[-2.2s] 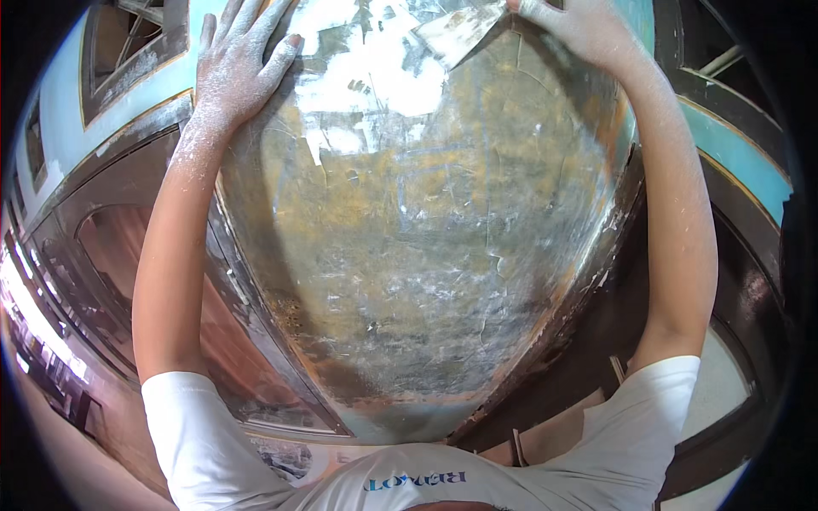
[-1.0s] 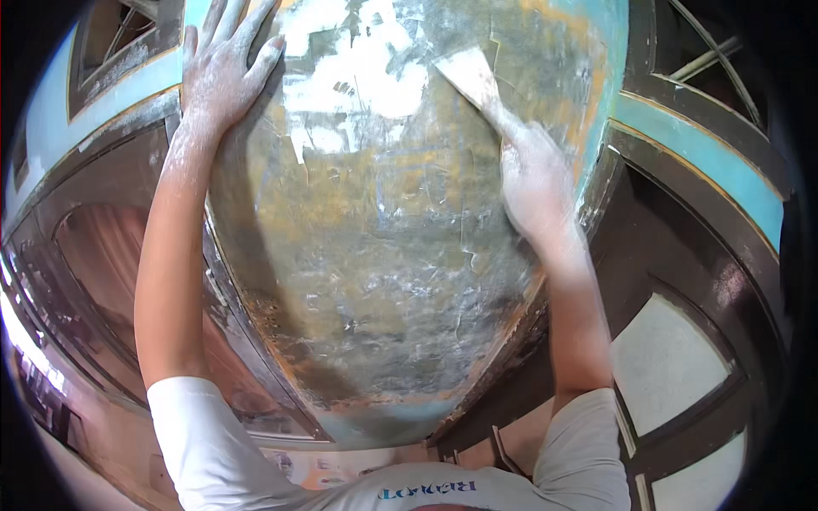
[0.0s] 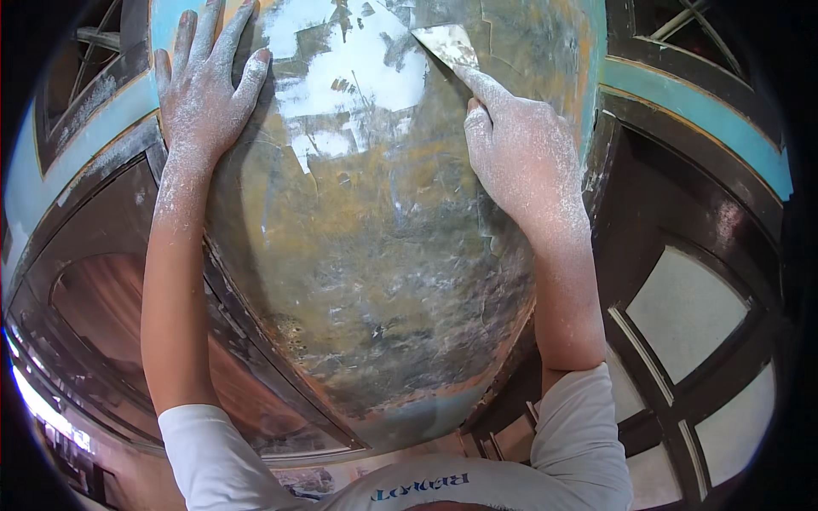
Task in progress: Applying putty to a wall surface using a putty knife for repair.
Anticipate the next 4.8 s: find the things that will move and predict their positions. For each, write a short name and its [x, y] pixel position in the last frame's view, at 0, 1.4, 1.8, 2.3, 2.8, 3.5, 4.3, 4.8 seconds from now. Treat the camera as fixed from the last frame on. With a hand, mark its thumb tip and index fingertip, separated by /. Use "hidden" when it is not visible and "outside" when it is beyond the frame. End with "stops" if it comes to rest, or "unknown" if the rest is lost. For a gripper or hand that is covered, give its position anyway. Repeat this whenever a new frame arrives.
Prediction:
putty knife with yellow handle: [464, 66] [423, 26] [430, 3] [381, 36] [345, 118] [393, 243] [349, 241] [355, 224]
right hand: [487, 97]/[474, 69] [470, 0]/outside [458, 2]/outside [420, 11]/[408, 4] [389, 85]/[379, 68] [385, 286]/[377, 270] [339, 288]/[330, 269] [344, 274]/[338, 258]

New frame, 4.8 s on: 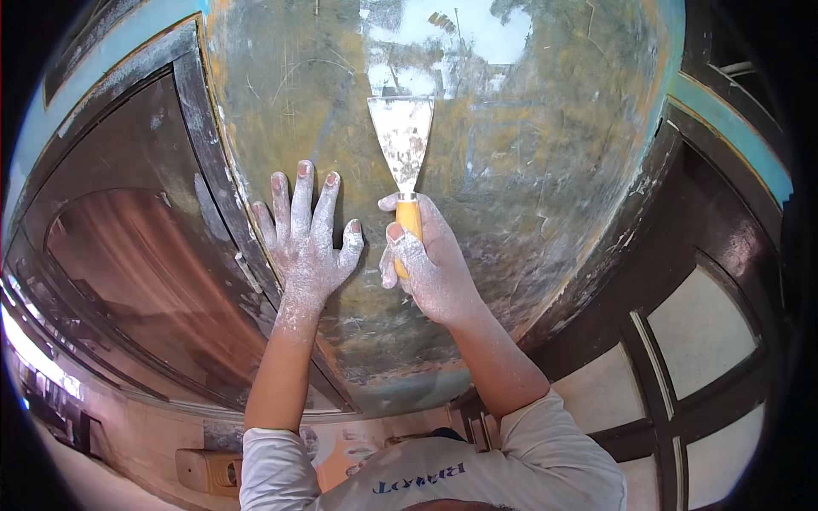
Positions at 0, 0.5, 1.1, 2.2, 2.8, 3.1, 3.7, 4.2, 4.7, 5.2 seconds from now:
putty knife with yellow handle: [405, 180] [411, 165] [400, 211] [289, 131] [280, 124] [332, 118] [372, 117] [329, 131] [384, 115] [417, 118]
left hand: [346, 223]/[329, 174] [345, 224]/[327, 175] [354, 240]/[350, 203] [250, 165]/[282, 115] [240, 157]/[284, 102] [268, 153]/[326, 94] [307, 160]/[364, 98] [285, 173]/[329, 110] [337, 154]/[385, 94] [366, 156]/[415, 97]
right hand: [386, 234]/[379, 215] [393, 214]/[381, 204] [398, 241]/[386, 245] [565, 32]/outside [557, 37]/outside [520, 24]/outside [495, 12]/outside [495, 14]/outside [494, 16]/outside [548, 2]/outside

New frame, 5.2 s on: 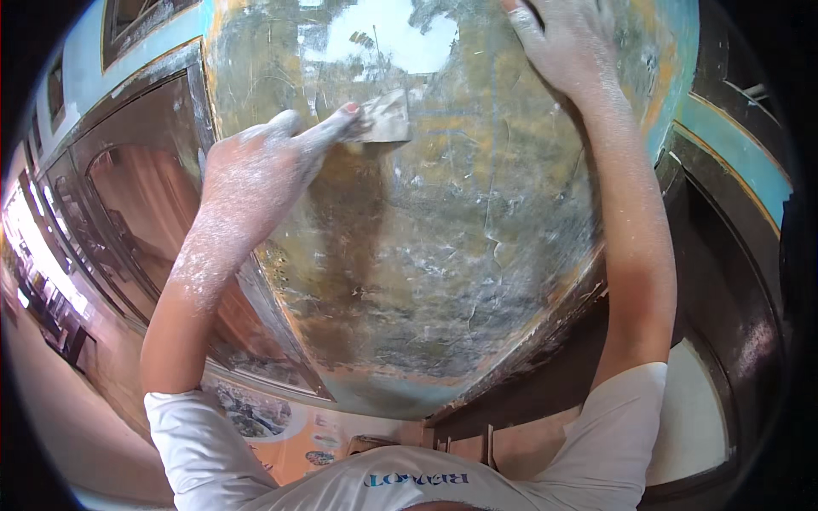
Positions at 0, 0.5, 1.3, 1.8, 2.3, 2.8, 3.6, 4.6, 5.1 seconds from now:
putty knife with yellow handle: [355, 123] [339, 123] [388, 190] [313, 184] [411, 134] [479, 88] outside outside outside
left hand: [308, 152]/[353, 103] [300, 156]/[338, 110] [337, 216]/[376, 177] [284, 212]/[303, 173] [403, 167]/[419, 130] [437, 99]/[435, 79] [297, 38]/outside [300, 35]/outside [290, 35]/outside

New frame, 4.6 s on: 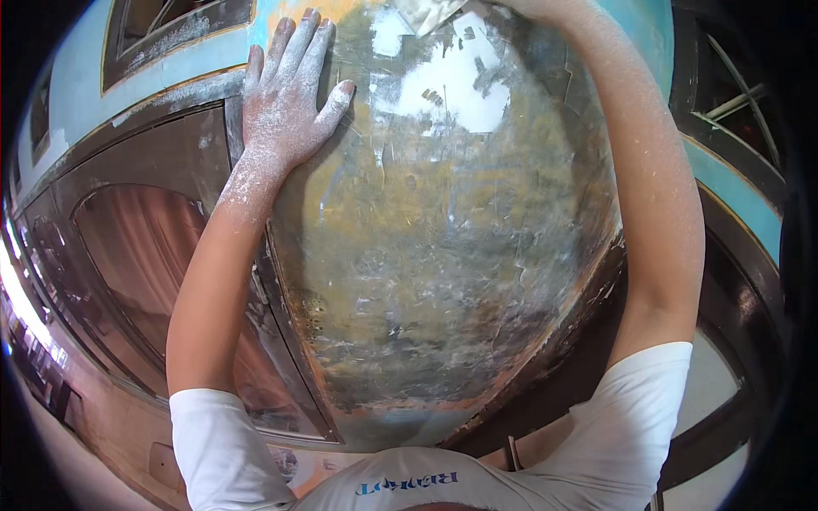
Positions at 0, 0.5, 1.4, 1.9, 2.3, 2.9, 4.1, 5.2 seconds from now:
putty knife with yellow handle: [445, 5] [440, 39] [505, 40] [495, 49] [491, 68] [512, 55] [556, 117] [450, 213]
left hand: [345, 80]/[329, 19] [335, 79]/[322, 19] [367, 96]/[353, 35] unknown
right hand: outside [459, 20]/outside [499, 44]/[519, 22] [498, 48]/[519, 27] [503, 54]/[530, 34] [511, 50]/[544, 36] [567, 130]/[571, 140] [447, 231]/[434, 231]

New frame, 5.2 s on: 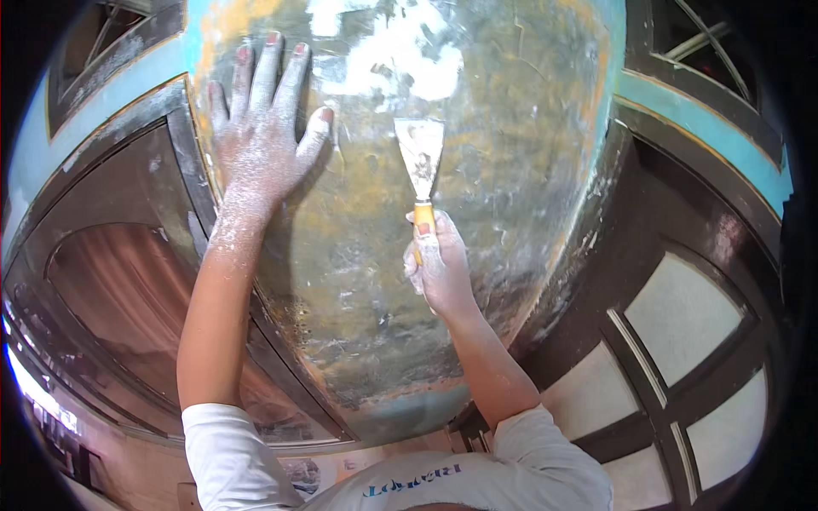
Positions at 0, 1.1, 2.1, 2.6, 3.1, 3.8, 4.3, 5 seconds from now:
putty knife with yellow handle: [423, 188] [426, 245] [479, 211] [518, 185] [539, 177] [550, 167] [550, 169] [592, 102]
left hand: [316, 106]/[304, 44] [336, 226]/[311, 174] [369, 223]/[364, 168] [421, 138]/[431, 76] [416, 154]/[426, 93] [412, 157]/[418, 99] [412, 156]/[415, 95] [438, 104]/[452, 44]
right hand: [423, 206]/[410, 209] [423, 270]/[407, 275] [481, 238]/[467, 241] [524, 215]/[521, 191] [541, 204]/[541, 174] [553, 200]/[552, 166] [554, 201]/[552, 169] [589, 136]/[591, 109]

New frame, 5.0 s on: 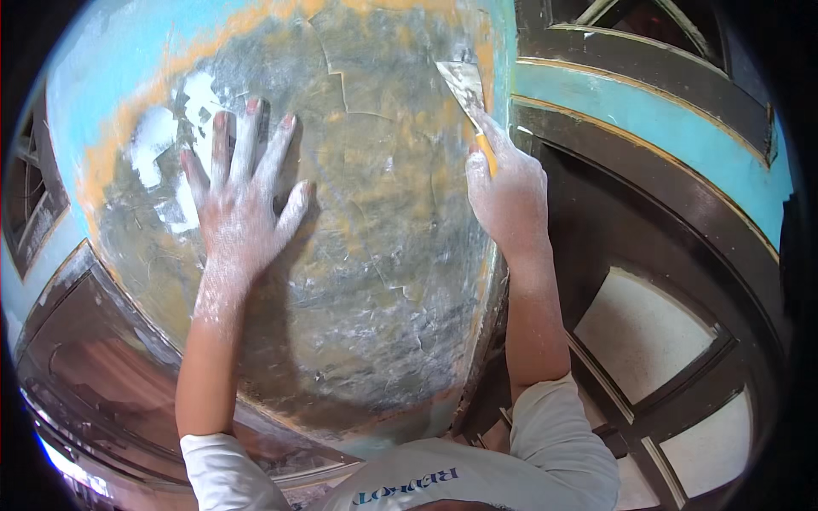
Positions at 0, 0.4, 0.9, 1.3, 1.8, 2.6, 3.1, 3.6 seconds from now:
putty knife with yellow handle: [476, 115] [482, 78] [487, 18] outside [490, 6] outside outside outside
right hand: [476, 160]/[477, 123] [486, 110]/[485, 75] [489, 44]/[488, 19] outside [490, 24]/[491, 2] outside outside outside

